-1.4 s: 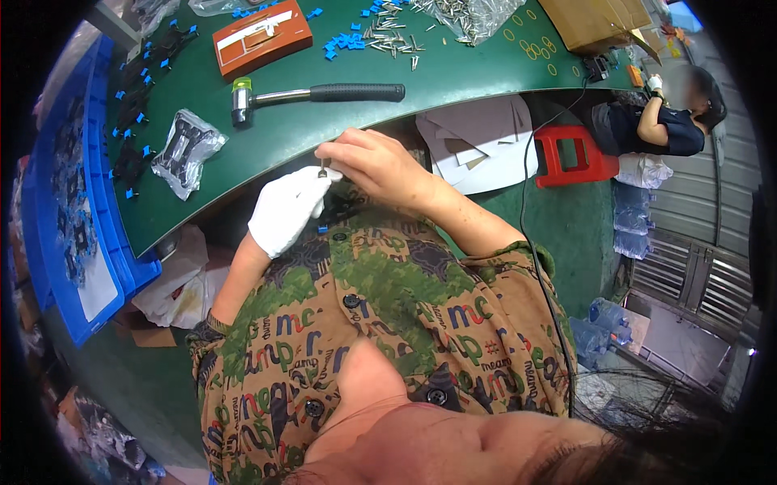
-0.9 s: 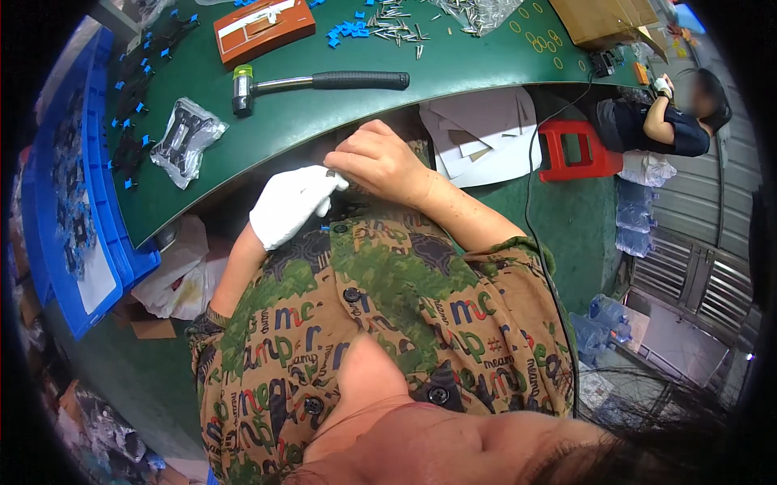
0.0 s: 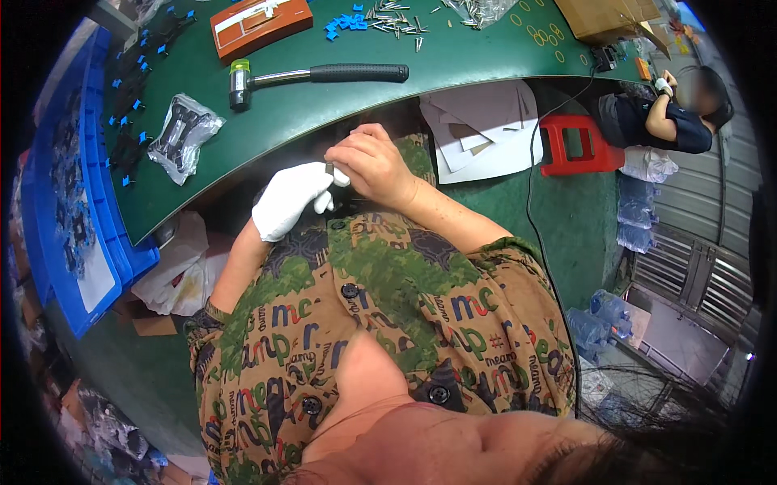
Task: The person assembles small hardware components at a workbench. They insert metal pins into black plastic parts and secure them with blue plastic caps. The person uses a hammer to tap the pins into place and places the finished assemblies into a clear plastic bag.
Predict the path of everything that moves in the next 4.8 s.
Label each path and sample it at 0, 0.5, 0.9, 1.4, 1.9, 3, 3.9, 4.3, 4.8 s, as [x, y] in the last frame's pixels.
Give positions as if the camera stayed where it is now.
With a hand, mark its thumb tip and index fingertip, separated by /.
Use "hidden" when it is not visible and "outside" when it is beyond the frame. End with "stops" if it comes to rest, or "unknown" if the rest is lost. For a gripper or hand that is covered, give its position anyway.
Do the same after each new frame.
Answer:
small blue plastic cap: hidden hidden hidden [339, 29] [344, 37] [351, 175] [351, 163] [351, 158] [351, 172]
left hand: [325, 178]/[337, 181] [329, 177]/[341, 186] [341, 175]/[347, 191] [340, 177]/[346, 192] [342, 180]/[348, 194] [352, 192]/[356, 197] stops
right hand: [335, 163]/[332, 157] [337, 166]/[332, 158] [352, 46]/[342, 37] [353, 39]/[341, 37] [350, 46]/[348, 36] [359, 176]/[352, 176] [356, 164]/[344, 158] [358, 155]/[350, 155] [358, 166]/[348, 168]

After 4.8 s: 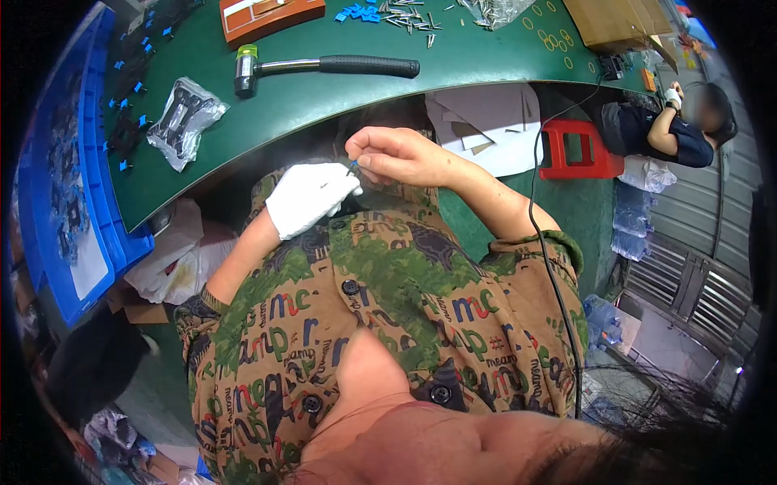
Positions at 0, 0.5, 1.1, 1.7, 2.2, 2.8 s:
small blue plastic cap: [354, 165] [351, 170] [350, 171] [350, 173] [353, 175] [351, 181]
right hand: [362, 159]/[351, 161] [360, 166]/[351, 168] [357, 166]/[349, 170] [360, 169]/[351, 167] [360, 174]/[351, 175] [357, 185]/[338, 175]

